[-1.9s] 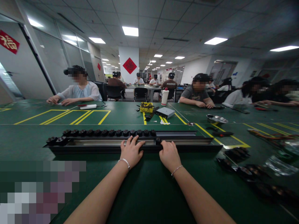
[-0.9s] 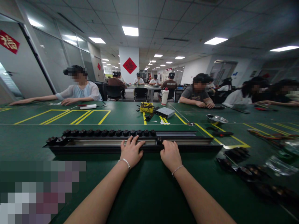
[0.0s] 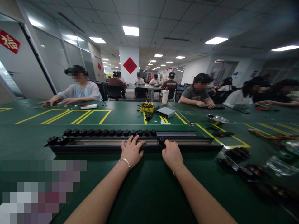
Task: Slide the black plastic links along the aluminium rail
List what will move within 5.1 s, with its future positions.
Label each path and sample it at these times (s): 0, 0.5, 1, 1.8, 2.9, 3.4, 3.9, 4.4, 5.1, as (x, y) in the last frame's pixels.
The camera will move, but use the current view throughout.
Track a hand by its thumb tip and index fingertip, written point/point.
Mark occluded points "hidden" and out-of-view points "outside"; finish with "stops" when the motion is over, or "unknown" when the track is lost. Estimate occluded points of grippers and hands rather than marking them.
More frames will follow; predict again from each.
right hand: (167, 149)/(164, 148) (168, 149)/(165, 148) (168, 149)/(166, 148) (169, 148)/(167, 147) (171, 148)/(168, 148) (171, 148)/(169, 148) stops

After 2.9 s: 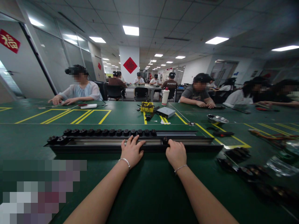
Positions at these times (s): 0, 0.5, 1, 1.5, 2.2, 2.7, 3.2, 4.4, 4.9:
right hand: (171, 148)/(168, 148) (171, 148)/(169, 148) (172, 147)/(169, 147) (173, 148)/(170, 146) (173, 147)/(170, 146) (174, 147)/(171, 146) (175, 147)/(172, 146) (176, 146)/(174, 146) (177, 146)/(174, 146)

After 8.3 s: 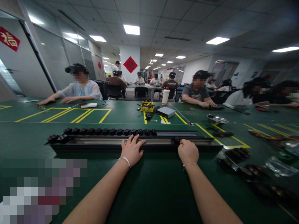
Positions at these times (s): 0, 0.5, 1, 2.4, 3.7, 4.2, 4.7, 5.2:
black plastic link: (177, 141) (178, 141) (178, 141) (180, 141) (181, 142) (183, 140) stops
right hand: (183, 144)/(180, 145) (183, 144)/(180, 145) (184, 145)/(181, 145) (187, 145)/(183, 145) (188, 147)/(184, 146) (190, 146)/(186, 145) stops

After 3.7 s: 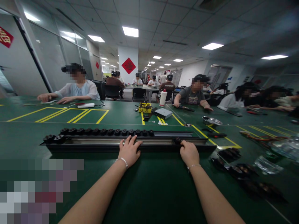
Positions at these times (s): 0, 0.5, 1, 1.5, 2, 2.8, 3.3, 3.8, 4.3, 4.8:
black plastic link: (178, 142) (180, 141) (180, 141) (181, 141) (182, 141) (184, 141) (185, 141) (185, 142) stops
right hand: (184, 147)/(180, 146) (186, 146)/(182, 145) (187, 146)/(183, 145) (188, 146)/(184, 145) (189, 146)/(185, 146) (190, 146)/(187, 145) (191, 146)/(187, 145) (191, 147)/(188, 145) stops

